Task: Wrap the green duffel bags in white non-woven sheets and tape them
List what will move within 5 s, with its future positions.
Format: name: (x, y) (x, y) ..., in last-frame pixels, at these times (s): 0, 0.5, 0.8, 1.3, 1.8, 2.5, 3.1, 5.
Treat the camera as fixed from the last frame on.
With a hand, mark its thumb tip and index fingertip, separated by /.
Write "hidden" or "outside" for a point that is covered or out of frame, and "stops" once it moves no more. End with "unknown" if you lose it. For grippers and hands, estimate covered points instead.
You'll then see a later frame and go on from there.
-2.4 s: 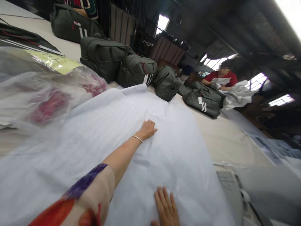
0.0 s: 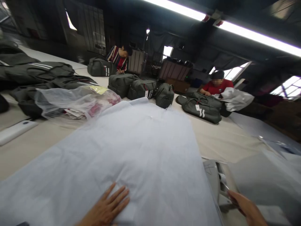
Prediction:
piece of clear tape: (226, 188) (243, 217) (199, 188) (141, 150) (140, 151) (146, 151) stops
left hand: outside/(132, 201) outside/(132, 203) outside/(131, 203) outside/(129, 200) outside/(128, 198) outside/(130, 202) outside unknown
right hand: (230, 191)/(231, 194) (242, 216)/(246, 222) unknown

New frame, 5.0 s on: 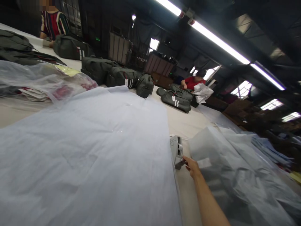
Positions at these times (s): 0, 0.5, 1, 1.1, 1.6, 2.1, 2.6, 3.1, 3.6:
white non-woven sheet: (103, 154) (103, 154) (103, 154) (103, 154) (103, 154) (103, 154) (103, 154) (101, 160) (90, 161)
piece of clear tape: (182, 157) (189, 166) (170, 183) (141, 191) (68, 211) (72, 209) (77, 195) (82, 181) (86, 168)
right hand: (184, 155)/(184, 158) (188, 160)/(190, 166) (162, 174)/(165, 182) (141, 186)/(144, 192) (71, 209)/(73, 212) (72, 207)/(85, 204) (86, 186)/(102, 171) (99, 160)/(110, 148) (85, 189)/(98, 166)

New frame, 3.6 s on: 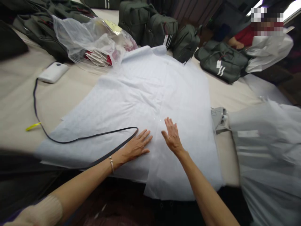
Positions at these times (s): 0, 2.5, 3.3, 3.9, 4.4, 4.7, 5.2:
white non-woven sheet: (150, 116) (181, 116) (181, 116) (162, 127) (160, 134) (167, 131) (178, 136)
piece of clear tape: hidden (222, 138) (173, 153) (169, 156) (162, 145) stops
left hand: (150, 149)/(152, 136) (166, 122)/(166, 113) (170, 111)/(167, 103) (152, 173)/(154, 170) (151, 171)/(153, 170) (153, 179)/(151, 180) (151, 166)/(145, 169)
right hand: (162, 131)/(165, 120) (223, 138)/(225, 139) (176, 151)/(174, 153) (173, 151)/(172, 151) (164, 143)/(166, 140) (167, 142)/(167, 139) (168, 141)/(167, 139)

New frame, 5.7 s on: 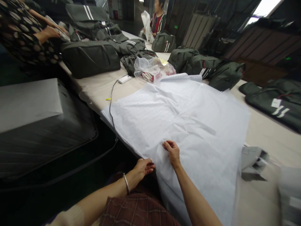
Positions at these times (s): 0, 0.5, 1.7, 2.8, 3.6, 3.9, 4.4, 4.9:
white non-woven sheet: (179, 129) (181, 130) (175, 127) (164, 125) (171, 126) (172, 126) (169, 128) (166, 129)
piece of clear tape: (164, 145) (164, 145) (164, 145) (163, 145) (164, 145) (163, 145) (155, 154) (154, 155)
left hand: (153, 160)/(151, 161) (149, 166)/(153, 161) (152, 168)/(151, 163) (145, 164)/(147, 166) (145, 157)/(145, 167) (149, 160)/(147, 167) (148, 167)/(147, 167) (147, 164)/(146, 166)
right hand: (165, 142)/(167, 142) (166, 142)/(167, 142) (165, 142)/(167, 143) (166, 141)/(167, 143) (166, 142)/(167, 143) (165, 142)/(166, 143) (156, 151)/(159, 151) (155, 151)/(158, 151)

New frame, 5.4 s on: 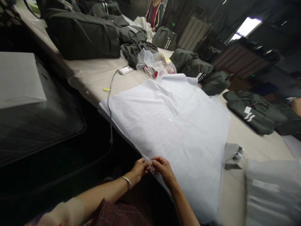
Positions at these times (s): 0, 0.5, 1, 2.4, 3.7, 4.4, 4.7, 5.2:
white non-woven sheet: (174, 129) (173, 127) (170, 127) (170, 125) (170, 122) (171, 131) (172, 126) (172, 130)
left hand: (152, 162)/(149, 161) (151, 163)/(149, 159) (148, 163)/(147, 162) (148, 161)/(146, 163) (146, 158)/(145, 160) (143, 165)/(142, 166) stops
right hand: (152, 161)/(152, 161) (145, 160)/(145, 160) (146, 162)/(146, 159) (142, 157)/(143, 158) (146, 150)/(141, 154) (153, 115)/(141, 112) (146, 148)/(144, 148) (143, 168)/(136, 162)

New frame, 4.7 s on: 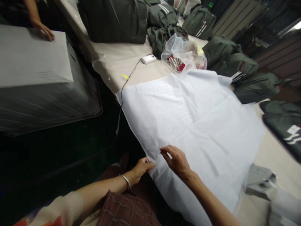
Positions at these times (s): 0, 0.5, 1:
white non-woven sheet: (193, 132) (193, 136) (190, 139)
right hand: (163, 151)/(160, 150) (154, 168)/(148, 159) (146, 167)/(149, 152)

